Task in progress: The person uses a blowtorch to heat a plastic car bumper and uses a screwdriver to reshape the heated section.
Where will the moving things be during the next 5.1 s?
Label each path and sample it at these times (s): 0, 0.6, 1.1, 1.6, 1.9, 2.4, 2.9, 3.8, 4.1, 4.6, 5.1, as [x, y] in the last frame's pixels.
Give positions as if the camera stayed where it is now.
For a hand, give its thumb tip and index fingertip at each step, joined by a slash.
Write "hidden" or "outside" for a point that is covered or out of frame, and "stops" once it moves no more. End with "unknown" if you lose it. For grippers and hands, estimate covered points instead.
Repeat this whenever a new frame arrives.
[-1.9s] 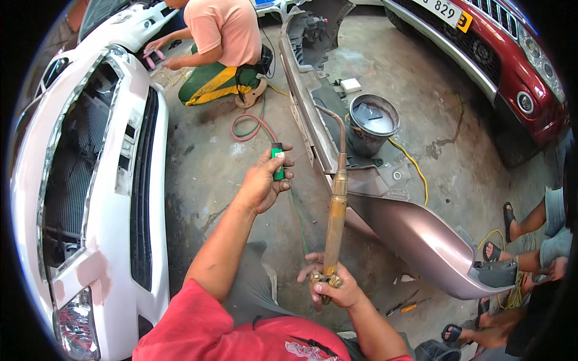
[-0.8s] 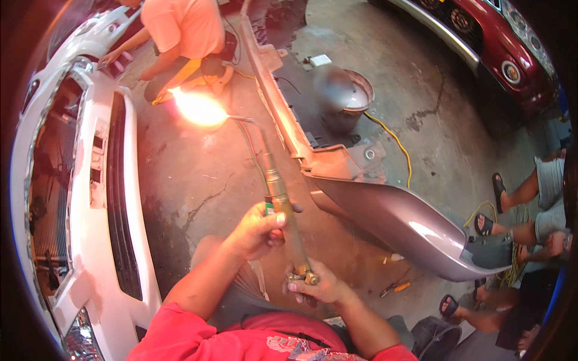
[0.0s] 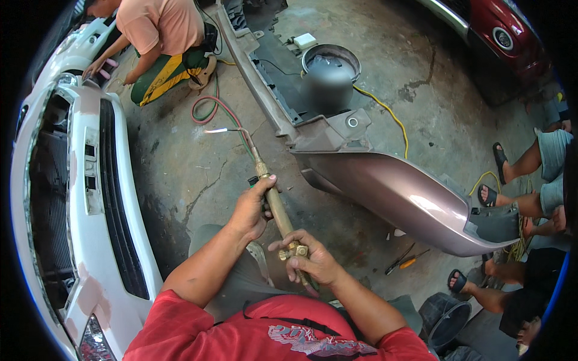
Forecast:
brass blowtorch: [275, 203] [278, 212] [291, 201] [279, 207] [278, 208] [288, 193] [281, 204] [274, 215] [277, 211] [275, 213] [283, 210]
green lighter: [255, 183] [255, 179] [255, 176] [230, 161] [223, 160] [261, 172] [263, 176] hidden hidden [226, 159] [241, 175]
left hand: [271, 177]/[274, 188] [267, 175]/[272, 184] [241, 155]/[258, 161] [216, 146]/[233, 151] [212, 146]/[222, 149] [277, 168]/[277, 174] [273, 162]/[281, 172] [261, 168]/[269, 183] [264, 165]/[275, 178] [211, 144]/[230, 148] [233, 152]/[246, 163]
right hand: [289, 258]/[288, 248] [284, 264]/[285, 223] [301, 265]/[308, 219] [297, 273]/[302, 225] [295, 275]/[299, 227] [299, 260]/[305, 251] [295, 270]/[296, 248] [288, 272]/[288, 226] [285, 266]/[280, 240] [296, 272]/[294, 260] [289, 265]/[293, 259]

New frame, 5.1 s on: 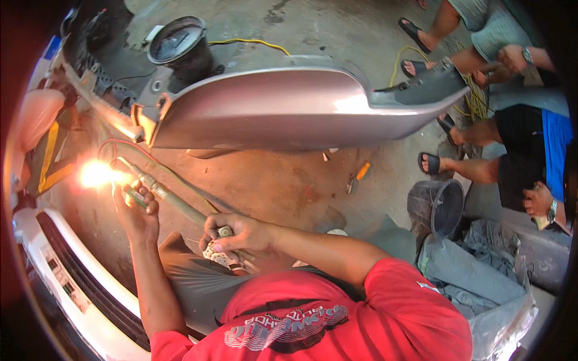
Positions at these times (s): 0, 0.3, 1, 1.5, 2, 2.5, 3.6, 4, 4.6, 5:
brass blowtorch: [176, 203] [176, 211] [182, 216] [176, 219] [174, 225] [183, 222] [182, 224] stops
green lighter: [135, 196] [139, 198] [148, 203] [154, 206] [149, 210] [151, 209] [160, 212] stops
yellow-handled screwdriver: [366, 167] [366, 167] [366, 167] [366, 167] [366, 167] [364, 172] [115, 226] [71, 174] [72, 161] [69, 166]
left hand: [117, 182]/[132, 183] [145, 180]/[156, 183] [151, 180]/[159, 189] [149, 188]/[158, 194] [145, 192]/[155, 198] [155, 195]/[164, 198] [163, 198]/[170, 198] [164, 203]/[173, 203] stops
right hand: [215, 250]/[216, 242] [212, 252]/[216, 246] [227, 245]/[201, 220] [357, 175]/[367, 178] [347, 176]/[363, 180] [367, 158]/[372, 161] [176, 204]/[164, 170] [71, 161]/[71, 142] [68, 153]/[65, 143] [64, 162]/[61, 152]

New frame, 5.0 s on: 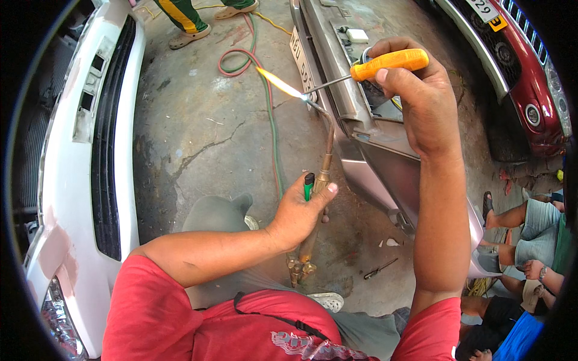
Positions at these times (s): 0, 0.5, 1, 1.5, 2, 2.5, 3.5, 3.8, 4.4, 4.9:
brass blowtorch: [315, 213] [316, 214] [317, 214] [318, 214] [319, 214] [319, 213] [319, 213] [320, 214] [309, 201] [287, 175]
green lighter: [308, 187] [308, 187] [309, 187] [310, 186] [311, 186] [311, 186] [311, 186] [311, 187] [298, 169] [272, 139]
yellow-handled screwdriver: [361, 72] [361, 73] [363, 73] [364, 74] [365, 73] [365, 72] [364, 71] [364, 71] [396, 72] [324, 242]
left hand: [334, 186]/[327, 190] [335, 186]/[327, 189] [334, 186]/[328, 191] [336, 186]/[328, 190] [336, 185]/[329, 190] [336, 185]/[328, 188] [336, 186]/[328, 187] [336, 185]/[328, 187] [318, 163]/[310, 169] [279, 124]/[276, 137]

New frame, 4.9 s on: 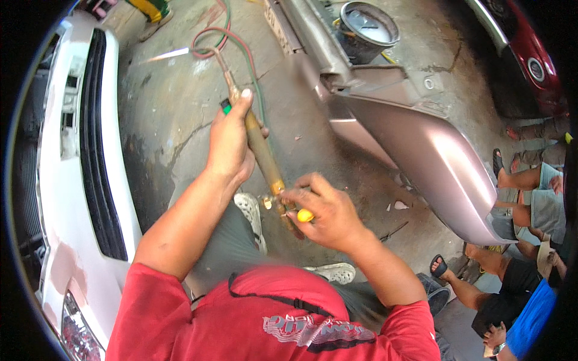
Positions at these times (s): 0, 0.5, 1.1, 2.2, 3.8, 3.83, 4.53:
brass blowtorch: [257, 144] [261, 145] [279, 165] [270, 178] [335, 208] stops
green lighter: [227, 108] [272, 115] [307, 151] hidden [344, 223] stops
yellow-handled screwdriver: [305, 216] [305, 206] [306, 224] [441, 269] [489, 289] stops
left hand: [247, 92]/[248, 107] [254, 102]/[250, 112] [295, 141]/[286, 142] [272, 162]/[268, 156] [516, 234]/[512, 228] [516, 234]/[512, 229] [513, 243]/[510, 240]
right hand: [295, 217]/[291, 196] [288, 212]/[283, 197] [307, 230]/[312, 221] [440, 273]/[438, 260] [485, 303]/[488, 295] stops

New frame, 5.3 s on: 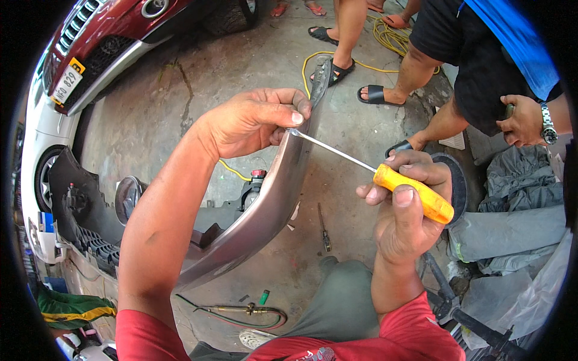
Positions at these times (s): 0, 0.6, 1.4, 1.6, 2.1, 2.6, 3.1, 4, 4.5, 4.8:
yellow-handled screwdriver: [379, 174] [376, 165] [377, 165] [377, 165] [382, 171] [376, 175] [393, 165] [364, 170] [365, 178] [366, 181]
left hand: [299, 117]/[303, 115] [300, 115]/[303, 114] [301, 116]/[304, 115] [301, 117]/[304, 116] [301, 116]/[304, 114] [302, 117]/[306, 115] [300, 138]/[290, 140] [300, 127]/[280, 131] stops
right hand: [400, 189]/[409, 170] [401, 177]/[405, 161] [400, 172]/[407, 159] [409, 174]/[409, 160] [406, 183]/[412, 167] [396, 197]/[404, 173] [421, 186]/[416, 161] [383, 195]/[390, 175] [377, 206]/[387, 195] [374, 207]/[384, 200]

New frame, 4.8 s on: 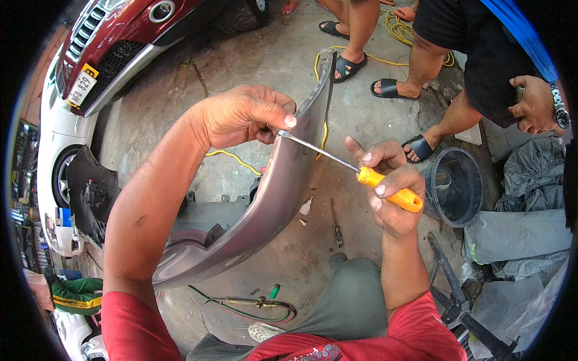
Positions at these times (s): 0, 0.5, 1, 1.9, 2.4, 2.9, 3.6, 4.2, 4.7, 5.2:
yellow-handled screwdriver: [362, 173] [361, 177] [361, 176] [358, 174] [359, 175] [358, 172] [361, 168] [359, 165] [361, 162] [362, 156]
right hand: [372, 201]/[381, 194] [370, 204]/[378, 199] [369, 204]/[376, 200] [368, 201]/[376, 198] [368, 201]/[376, 196] [371, 199]/[379, 191] [376, 199]/[382, 183] [376, 193]/[381, 176] [379, 190]/[382, 169] [388, 179]/[388, 156]

